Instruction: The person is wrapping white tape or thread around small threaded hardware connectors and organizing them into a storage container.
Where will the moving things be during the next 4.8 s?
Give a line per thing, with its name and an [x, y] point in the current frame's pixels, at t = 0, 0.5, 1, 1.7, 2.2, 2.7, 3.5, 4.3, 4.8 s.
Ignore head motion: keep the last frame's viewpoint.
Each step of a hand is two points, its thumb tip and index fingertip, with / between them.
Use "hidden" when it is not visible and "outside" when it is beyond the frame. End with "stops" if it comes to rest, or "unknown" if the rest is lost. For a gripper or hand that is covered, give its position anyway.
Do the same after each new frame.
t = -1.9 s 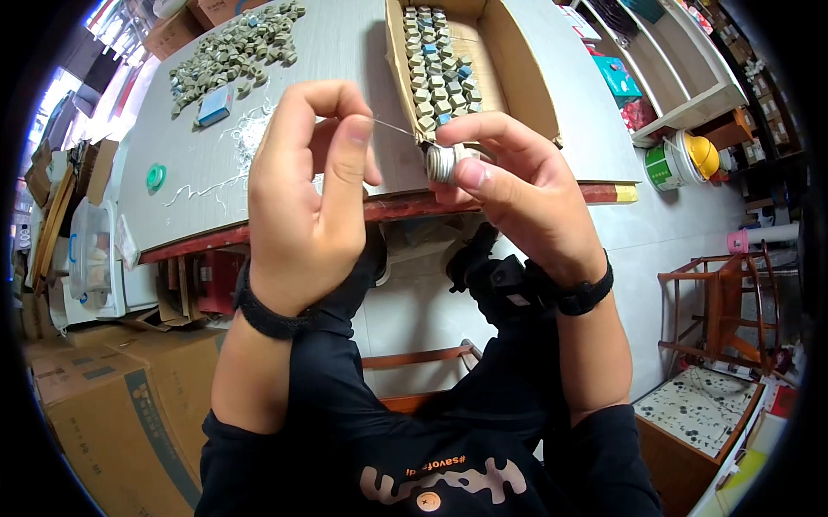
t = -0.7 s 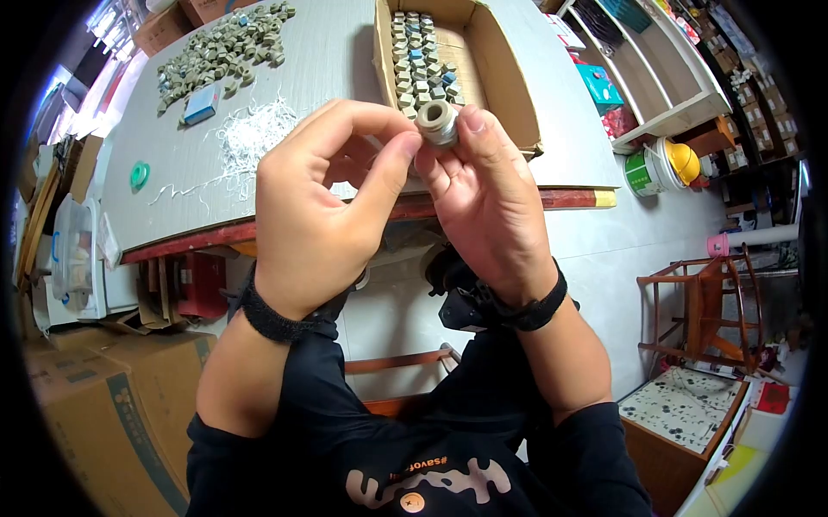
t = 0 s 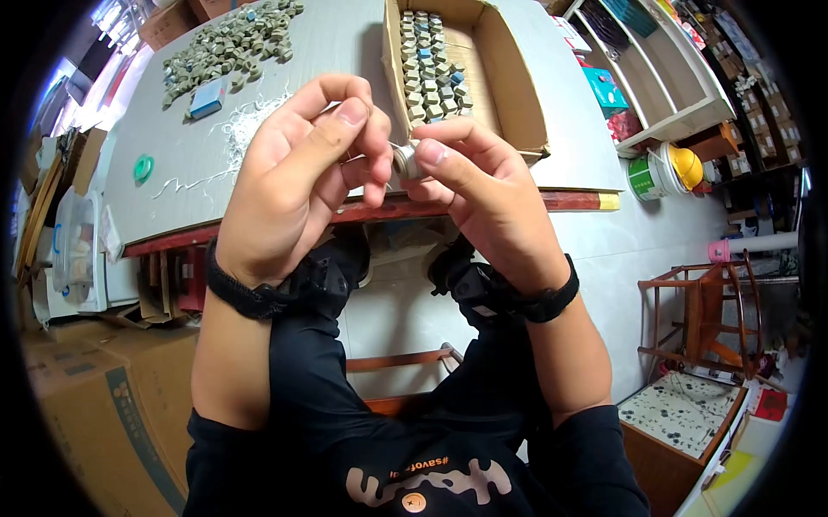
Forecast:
grey threaded pipe plug: [409, 160] [439, 128] [419, 153] [413, 161] [466, 121] [443, 140] [441, 160] [456, 137] [434, 124]
white sealing tape strand: [386, 140] [428, 151] [374, 72] [402, 152] [386, 133] [425, 150] hidden [378, 112] [348, 111]
left hand: [354, 96]/[376, 99] [423, 165]/[426, 155] [329, 85]/[358, 84] [395, 147]/[395, 151] [377, 133]/[375, 146] [400, 160]/[413, 137] [406, 171]/[422, 155] [338, 112]/[343, 105] [269, 107]/[282, 104]
right hand: [434, 147]/[418, 138] [476, 121]/[457, 117] [432, 133]/[433, 145] [421, 146]/[413, 135] [501, 114]/[464, 84] [475, 121]/[436, 103] [455, 138]/[425, 123] [494, 118]/[455, 112] [453, 113]/[435, 106]

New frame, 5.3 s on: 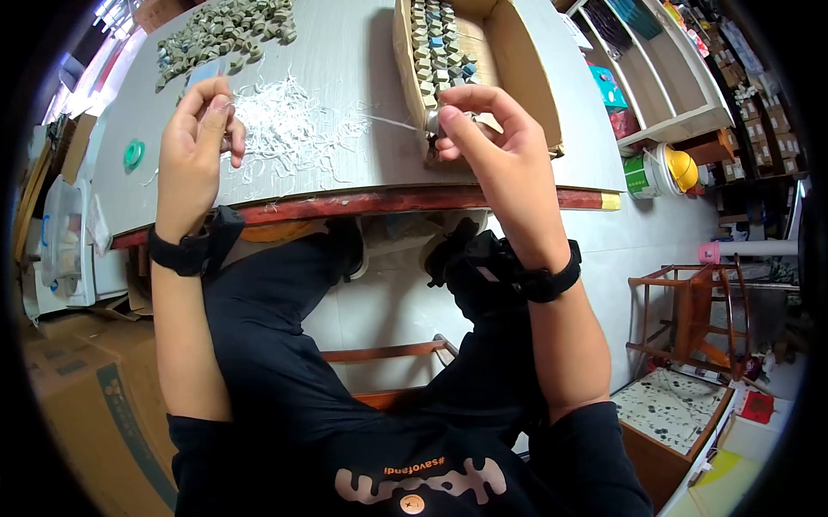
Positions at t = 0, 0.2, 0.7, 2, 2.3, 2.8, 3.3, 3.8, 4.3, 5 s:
grey threaded pipe plug: [436, 121] [461, 109] [514, 105] [375, 97] [398, 92] [437, 81] [573, 96] [434, 108] [354, 123] [349, 131]
white sealing tape strand: [375, 119] [366, 87] [349, 134] [349, 97] [356, 88] [344, 76] [208, 128] hidden hidden hidden
left hand: [225, 97]/[238, 89] [208, 100]/[222, 92] [172, 109]/[176, 107] [288, 90]/[300, 90] [255, 86]/[263, 85] [226, 97]/[232, 98] [188, 124]/[189, 125] [293, 91]/[297, 69] [331, 130]/[334, 130] [319, 133]/[324, 126]
right hand: [444, 113]/[442, 103] [473, 96]/[465, 84] [530, 98]/[523, 84] [389, 92]/[386, 75] [410, 85]/[408, 69] [454, 72]/[448, 61] [592, 98]/[584, 82] [466, 95]/[452, 82] [365, 112]/[362, 105] [359, 119]/[354, 112]

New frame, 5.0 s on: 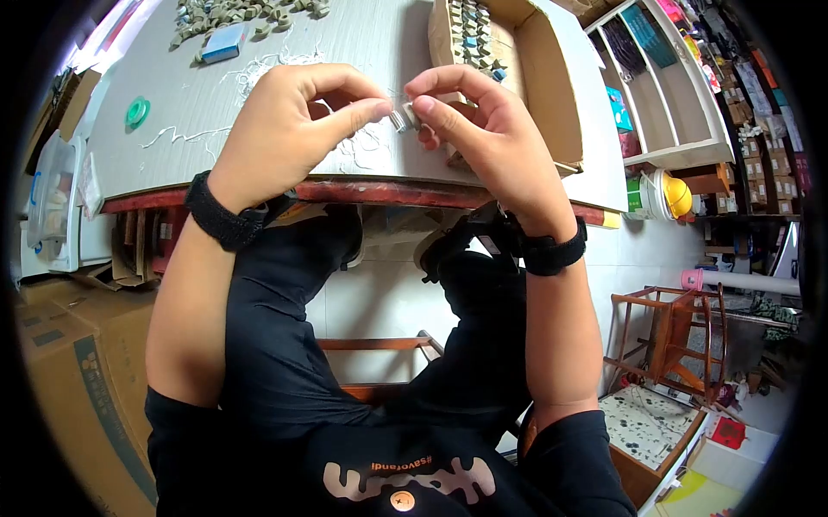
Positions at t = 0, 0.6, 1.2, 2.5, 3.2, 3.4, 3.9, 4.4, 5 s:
grey threaded pipe plug: [405, 116] [441, 65] [407, 69] [427, 71] [405, 62] [401, 76] [414, 66] [408, 78] [383, 82]
white sealing tape strand: hidden [403, 88] [397, 80] [375, 87] hidden hidden hidden hidden hidden
left hand: [369, 113]/[372, 106] [372, 107]/[370, 112] [398, 96]/[395, 98] [351, 87]/[348, 89] [367, 79]/[386, 44] [359, 83]/[374, 61] [361, 90]/[365, 80] [367, 87]/[379, 71] [361, 79]/[362, 67]
right hand: [421, 106]/[412, 98] [477, 60]/[457, 45] [428, 62]/[421, 52] [474, 67]/[440, 39] [439, 52]/[406, 58] [424, 59]/[402, 68] [448, 52]/[416, 65] [439, 58]/[405, 77] [414, 83]/[383, 65]

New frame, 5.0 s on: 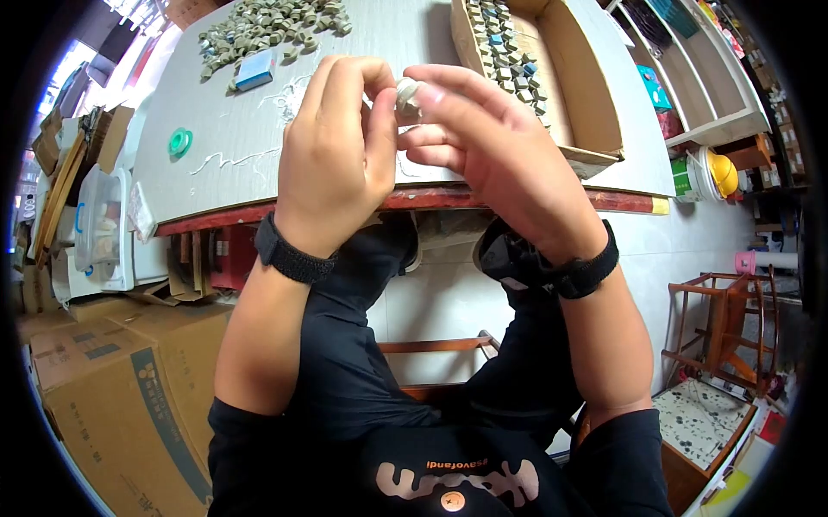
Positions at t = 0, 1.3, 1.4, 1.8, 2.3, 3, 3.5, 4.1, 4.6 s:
grey threaded pipe plug: [409, 98] [417, 97] [416, 100] [438, 90] [446, 98] [426, 124] [439, 109] [448, 111] [453, 115]
white sealing tape strand: hidden hidden hidden hidden hidden [376, 106] [354, 90] hidden hidden
left hand: [388, 98]/[387, 87] [382, 100]/[392, 83] [384, 101]/[388, 87] [393, 110]/[403, 87] [408, 110]/[411, 104] [345, 75]/[344, 80] [297, 73]/[300, 78] [409, 129]/[413, 90] [421, 141]/[432, 94]
right hand: [437, 97]/[407, 82] [443, 82]/[418, 107] [438, 84]/[408, 105] [470, 80]/[419, 107] [471, 97]/[422, 113] [450, 115]/[433, 138] [457, 114]/[446, 102] [464, 129]/[459, 88] [480, 113]/[465, 108]

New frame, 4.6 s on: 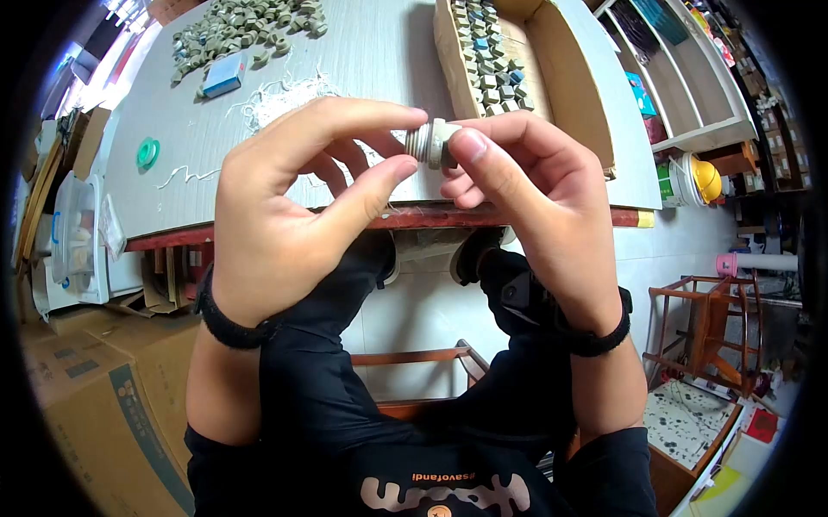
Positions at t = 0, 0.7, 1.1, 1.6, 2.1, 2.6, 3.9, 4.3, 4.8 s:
grey threaded pipe plug: [432, 143] [444, 146] [448, 141] [465, 140] [464, 136] [471, 140] [500, 137] [543, 116] [476, 125]
white sealing tape strand: hidden hidden hidden hidden hidden [467, 166] [458, 129] [419, 92] [441, 106]
left hand: [392, 175]/[406, 117] [403, 180]/[416, 131] [399, 159]/[413, 138] [419, 155]/[427, 144] [413, 151]/[436, 129] [428, 163]/[443, 156] [423, 130]/[425, 115] [325, 69]/[329, 52] [439, 131]/[445, 118]
right hand: [466, 144]/[447, 133] [488, 131]/[453, 122] [468, 159]/[457, 124] [477, 150]/[473, 136] [481, 150]/[472, 142] [506, 142]/[466, 116] [535, 130]/[498, 123] [584, 113]/[544, 99] [507, 120]/[474, 113]

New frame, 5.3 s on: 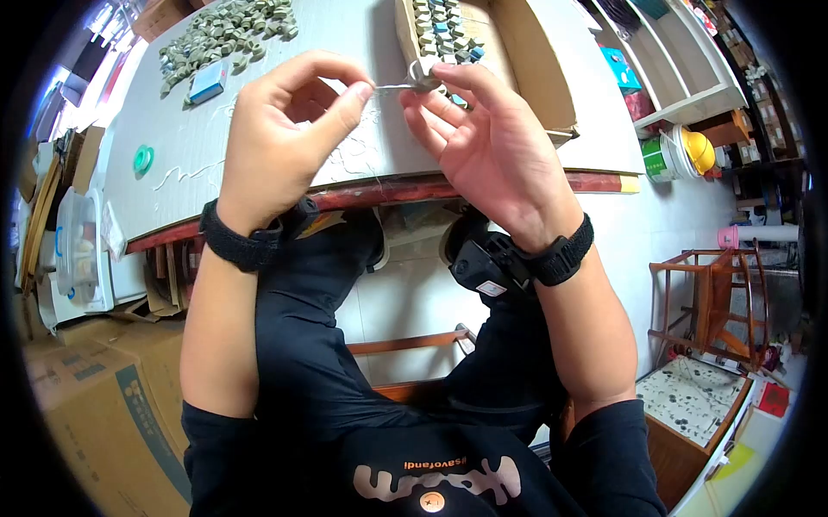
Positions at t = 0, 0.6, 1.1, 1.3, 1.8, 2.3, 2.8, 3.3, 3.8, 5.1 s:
grey threaded pipe plug: [424, 74] [464, 70] [445, 75] [454, 78] [475, 81] [470, 73] [484, 78] [491, 71] [519, 68] [429, 87]
white sealing tape strand: [391, 87] [407, 78] [408, 92] [418, 98] [416, 81] [423, 77] [420, 66] [408, 59] [369, 53] hidden
left hand: [362, 96]/[363, 91] [370, 85]/[373, 57] [413, 97]/[415, 84] [429, 107]/[433, 94] [429, 86]/[428, 81] [380, 59]/[394, 55] [347, 46]/[365, 40] [300, 43]/[329, 29] [234, 46]/[269, 23] [394, 101]/[398, 89]
right hand: [456, 65]/[439, 68] [489, 54]/[467, 66] [475, 70]/[454, 74] [492, 66]/[461, 69] [506, 64]/[478, 66] [497, 64]/[463, 70] [515, 68]/[471, 60] [520, 60]/[487, 62] [547, 62]/[508, 62] [460, 73]/[440, 69]

